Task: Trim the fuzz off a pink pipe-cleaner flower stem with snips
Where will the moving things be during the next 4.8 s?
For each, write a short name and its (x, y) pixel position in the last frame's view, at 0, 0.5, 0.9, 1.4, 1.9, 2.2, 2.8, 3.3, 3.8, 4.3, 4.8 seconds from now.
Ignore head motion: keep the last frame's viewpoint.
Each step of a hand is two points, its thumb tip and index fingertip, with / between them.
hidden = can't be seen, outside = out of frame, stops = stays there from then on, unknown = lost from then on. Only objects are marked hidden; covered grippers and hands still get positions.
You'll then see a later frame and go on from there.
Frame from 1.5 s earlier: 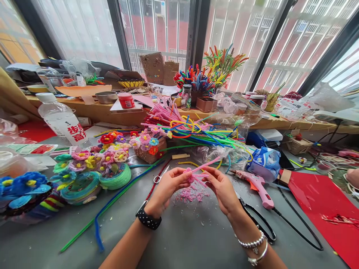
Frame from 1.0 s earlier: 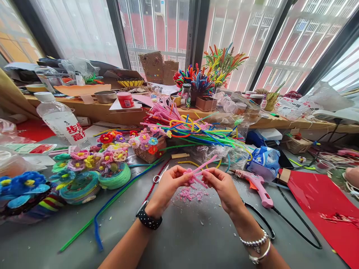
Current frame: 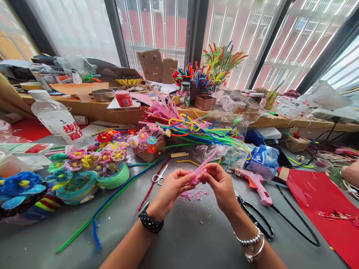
right hand: (202, 174)/(203, 172) (202, 175)/(200, 173) (201, 179)/(192, 173) (201, 175)/(196, 169) (201, 175)/(197, 176) (198, 176)/(197, 180) (203, 176)/(199, 171) (204, 180)/(196, 176) (201, 180)/(194, 177) (196, 176)/(197, 181) (200, 177)/(199, 177)

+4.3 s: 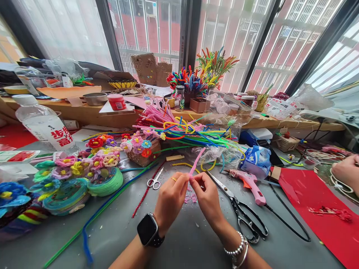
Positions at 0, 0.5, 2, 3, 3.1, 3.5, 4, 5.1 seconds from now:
left hand: (188, 182)/(194, 182) (189, 176)/(187, 178) (191, 177)/(189, 177) (192, 177)/(190, 181) (191, 176)/(190, 178) (191, 180)/(188, 177) (191, 178)/(190, 181) (192, 177)/(191, 179)
right hand: (191, 179)/(192, 184) (196, 180)/(194, 180) (193, 177)/(195, 182) (197, 175)/(198, 177) (197, 175)/(198, 177) (198, 174)/(197, 176) (198, 176)/(195, 175) (196, 183)/(189, 180)

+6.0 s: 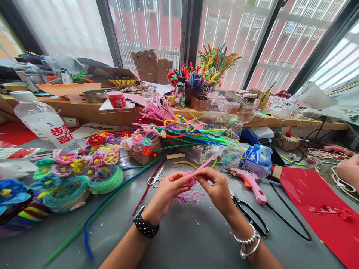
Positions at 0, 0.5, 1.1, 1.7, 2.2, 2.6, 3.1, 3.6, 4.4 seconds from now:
pink pipe-cleaner flower: (191, 178) (192, 177) (190, 179) (191, 175) (195, 175) (191, 177) (189, 178) (193, 171) (191, 174)

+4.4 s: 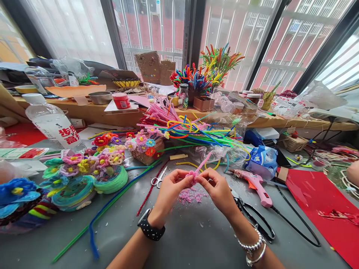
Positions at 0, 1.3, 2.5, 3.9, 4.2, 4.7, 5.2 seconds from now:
left hand: (194, 176)/(193, 176) (198, 182)/(198, 182) (197, 181)/(197, 182) (198, 180)/(195, 181) (194, 177)/(192, 176) (198, 179)/(196, 179) (194, 180)/(196, 177)
right hand: (197, 177)/(197, 183) (199, 178)/(197, 183) (199, 179)/(196, 181) (199, 179)/(195, 181) (196, 179)/(194, 178) (199, 179)/(197, 183) (196, 182)/(193, 175)

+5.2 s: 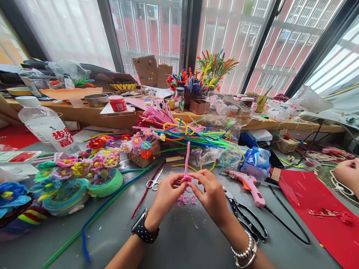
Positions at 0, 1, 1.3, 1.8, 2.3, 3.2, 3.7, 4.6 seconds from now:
left hand: (189, 182)/(191, 178) (190, 180)/(188, 178) (191, 182)/(190, 174) (191, 182)/(193, 177) (188, 181)/(193, 177) (185, 177)/(188, 175) (187, 184)/(191, 173) (195, 186)/(189, 190)
right hand: (192, 183)/(188, 176) (193, 181)/(191, 184) (194, 180)/(190, 180) (196, 180)/(193, 180) (195, 182)/(192, 178) (191, 185)/(189, 188) (190, 183)/(187, 187) (193, 183)/(192, 185)

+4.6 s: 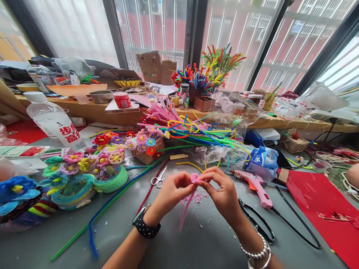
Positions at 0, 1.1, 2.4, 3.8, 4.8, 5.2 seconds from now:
pink pipe-cleaner flower: (195, 180) (167, 158) (176, 169) (190, 180) (193, 174) (194, 175)
small silver scissors: (159, 179) (159, 179) (193, 173) (209, 177) (206, 177) (207, 174)
left hand: (201, 185)/(195, 189) (170, 161)/(168, 163) (191, 181)/(185, 180) (195, 183)/(197, 193) (195, 179)/(197, 172) (196, 180)/(197, 174)
right hand: (199, 181)/(197, 183) (218, 178)/(216, 181) (191, 184)/(188, 184) (198, 180)/(196, 185) (200, 177)/(200, 184) (199, 177)/(202, 186)

